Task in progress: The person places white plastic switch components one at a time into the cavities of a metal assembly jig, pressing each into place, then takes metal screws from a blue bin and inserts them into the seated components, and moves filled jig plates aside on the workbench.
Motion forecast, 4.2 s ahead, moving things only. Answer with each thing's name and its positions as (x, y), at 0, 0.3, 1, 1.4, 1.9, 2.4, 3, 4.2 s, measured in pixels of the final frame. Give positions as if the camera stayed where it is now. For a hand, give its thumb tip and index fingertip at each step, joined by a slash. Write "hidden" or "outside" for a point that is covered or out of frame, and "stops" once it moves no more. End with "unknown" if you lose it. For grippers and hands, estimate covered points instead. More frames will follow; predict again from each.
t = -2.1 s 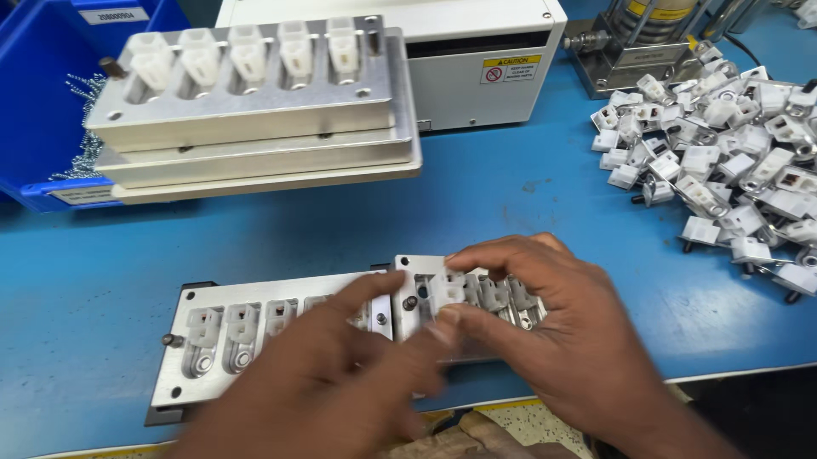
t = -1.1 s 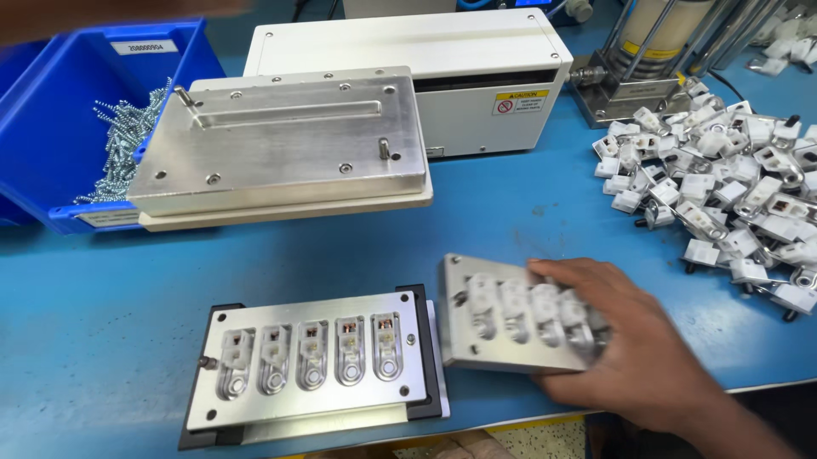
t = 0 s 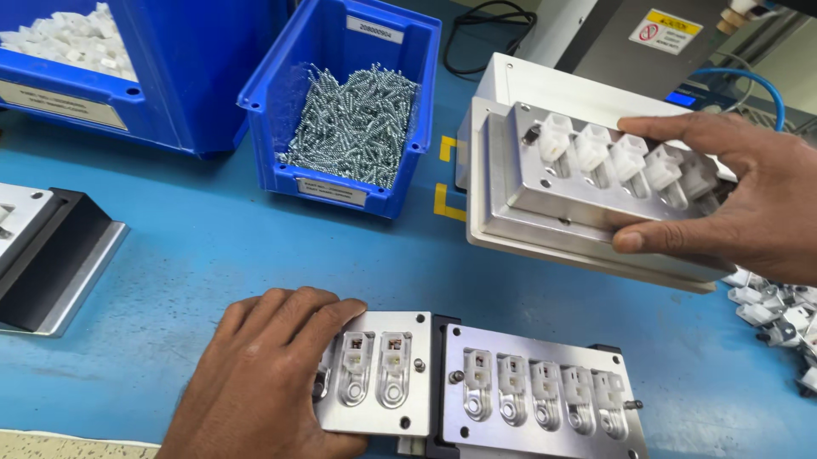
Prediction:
handful of small metal springs: hidden hidden hidden hidden hidden (360, 26) (369, 85) (357, 65)
left hand: (353, 429)/(350, 315) (355, 426)/(356, 311) outside/(310, 325) (401, 328)/(360, 216) (403, 101)/(414, 55) outside/(369, 31) (399, 51)/(397, 81) (380, 84)/(391, 51)
right hand: (620, 242)/(635, 138) (601, 242)/(643, 122) outside outside outside (810, 424)/(773, 421) (800, 432)/(758, 429) (670, 361)/(648, 367)

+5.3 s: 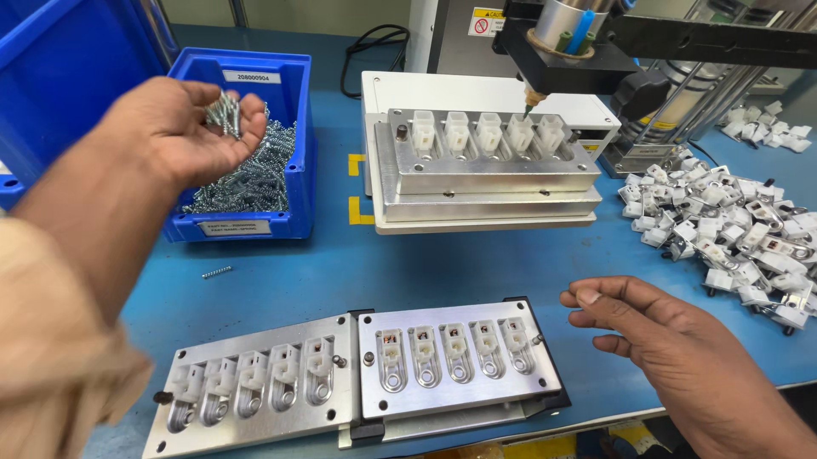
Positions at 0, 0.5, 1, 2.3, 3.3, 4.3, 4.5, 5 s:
handful of small metal springs: (225, 115) (341, 268) (336, 298) (428, 307) (435, 375) (392, 369) (391, 367) (399, 313)
small metal spring: hidden hidden (377, 252) (528, 301) hidden hidden hidden hidden
left hand: (221, 84)/(249, 94) (333, 218)/(362, 223) (324, 251)/(336, 264) (426, 317)/(441, 339) (483, 381)/(483, 411) (396, 322)/(425, 327) (396, 314)/(425, 320) (391, 283)/(401, 265)
right hand: (593, 288)/(583, 297) (359, 310)/(367, 256) (405, 273)/(405, 244) (547, 314)/(551, 307) (526, 359)/(520, 349) (514, 328)/(510, 303) (498, 343)/(492, 317) (409, 363)/(414, 330)

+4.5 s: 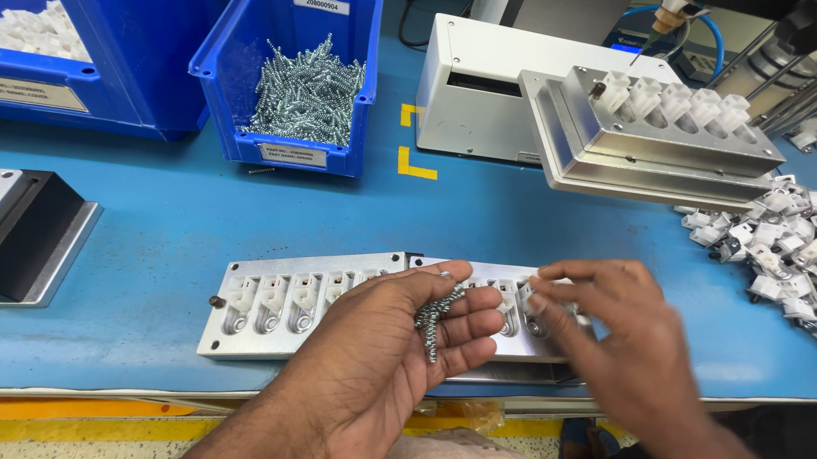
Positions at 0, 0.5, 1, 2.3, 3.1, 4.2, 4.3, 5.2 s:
handful of small metal springs: (435, 314) (449, 263) (434, 271) (448, 259) (440, 301) (443, 299) (447, 332) (416, 289)
small metal spring: hidden hidden (480, 241) (504, 275) (521, 277) hidden hidden hidden
small metal spring: hidden hidden hidden hidden hidden (508, 274) (533, 249) (482, 276)
left hand: (449, 262)/(474, 274) (449, 231)/(455, 218) (448, 208)/(459, 229) (494, 239)/(514, 255) (459, 248)/(468, 264) (492, 290)/(500, 323) (468, 279)/(481, 312) (416, 264)/(438, 291)
right hand: (540, 309)/(537, 284) (455, 312)/(460, 283) (511, 270)/(506, 249) (546, 264)/(525, 269) (532, 287)/(531, 267) (545, 271)/(537, 258) (561, 258)/(560, 242) (499, 289)/(495, 271)

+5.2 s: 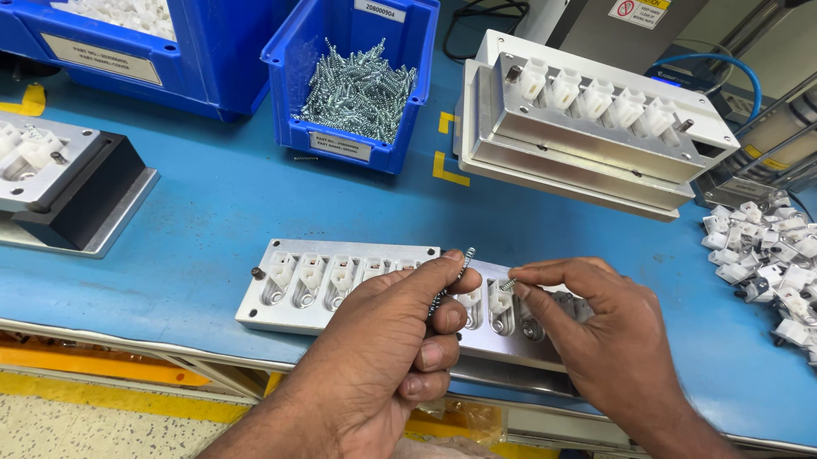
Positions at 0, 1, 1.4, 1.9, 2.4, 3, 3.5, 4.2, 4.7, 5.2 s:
handful of small metal springs: (447, 287) (450, 279) (460, 282) (355, 244) (350, 251) (402, 231) (402, 241) (422, 263) (402, 257) (394, 214)
small metal spring: hidden hidden (515, 262) (486, 269) hidden hidden hidden hidden hidden hidden
small metal spring: hidden hidden hidden hidden hidden hidden (458, 197) (673, 103) hidden hidden
left hand: (450, 262)/(467, 291) (455, 259)/(471, 290) (496, 265)/(508, 303) (361, 181)/(388, 180) (334, 192)/(376, 209) (387, 179)/(416, 157) (395, 179)/(423, 177) (424, 201)/(446, 212) (402, 194)/(428, 202) (383, 167)/(398, 141)
right hand: (524, 298)/(522, 281) (531, 307)/(522, 280) (545, 283)/(534, 265) (508, 280)/(505, 264) (496, 302)/(486, 281) (439, 252)/(435, 238) (526, 206)/(514, 202) (689, 91)/(695, 80) (682, 103)/(681, 99) (437, 249)/(441, 222)

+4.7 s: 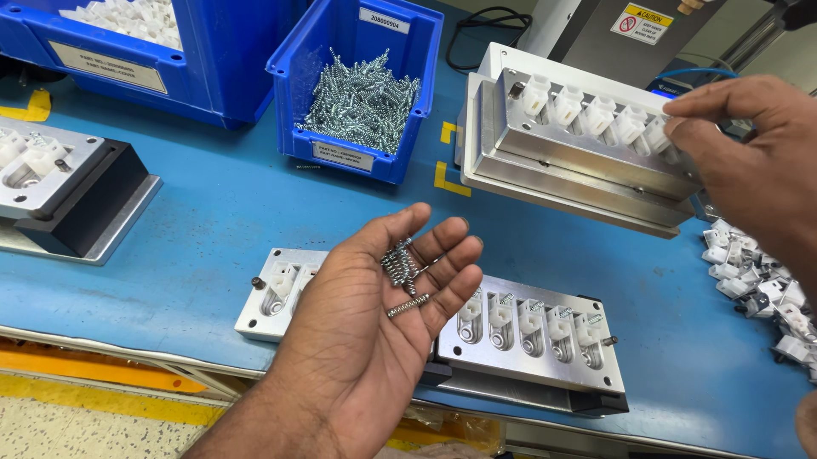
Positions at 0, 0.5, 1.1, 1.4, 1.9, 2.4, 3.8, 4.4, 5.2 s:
handful of small metal springs: (402, 270) (395, 229) (373, 212) (373, 168) (387, 180) (444, 103) (423, 160) (465, 92) (452, 111)
small metal spring: hidden hidden hidden (707, 96) (645, 134) hidden hidden hidden hidden
small metal spring: hidden hidden hidden hidden hidden hidden (487, 124) (731, 9) (636, 119)
left hand: (404, 209)/(429, 216) (385, 183)/(401, 156) (378, 165)/(400, 166) (381, 125)/(387, 127) (391, 127)/(403, 132) (423, 53)/(465, 42) (506, 128)/(499, 142) (442, 105)/(481, 135) (432, 121)/(466, 155)
right hand: (683, 120)/(681, 117) (437, 264)/(442, 236) (605, 141)/(616, 133) (729, 109)/(721, 105) (652, 136)/(653, 124) (468, 127)/(478, 102) (527, 101)/(525, 93) (679, 63)/(690, 49) (645, 108)/(660, 98)

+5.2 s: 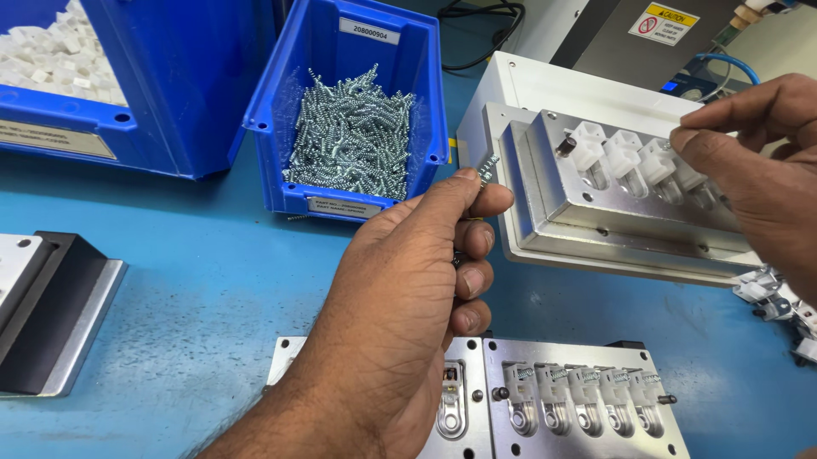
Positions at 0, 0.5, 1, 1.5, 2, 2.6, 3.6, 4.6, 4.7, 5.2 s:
handful of small metal springs: (485, 170) (520, 168) hidden hidden hidden (379, 222) (444, 233) (361, 373) (361, 376) (351, 375)
small metal spring: hidden hidden hidden hidden hidden hidden hidden (529, 355) (517, 350) (489, 348)
left hand: (464, 184)/(503, 218) (499, 176)/(542, 214) (552, 187)/(583, 275) (523, 171)/(542, 261) (601, 203)/(644, 251) (362, 195)/(376, 189) (434, 240)/(439, 221) (344, 384)/(382, 402) (340, 388)/(379, 403) (334, 391)/(367, 409)
right hand: (683, 135)/(698, 121) (716, 129)/(704, 97) (712, 100)/(716, 93) (642, 136)/(648, 124) (657, 231)/(645, 201) (622, 116)/(632, 108) (472, 256)/(469, 222) (555, 369)/(563, 355) (548, 369)/(560, 352) (504, 363)/(511, 342)

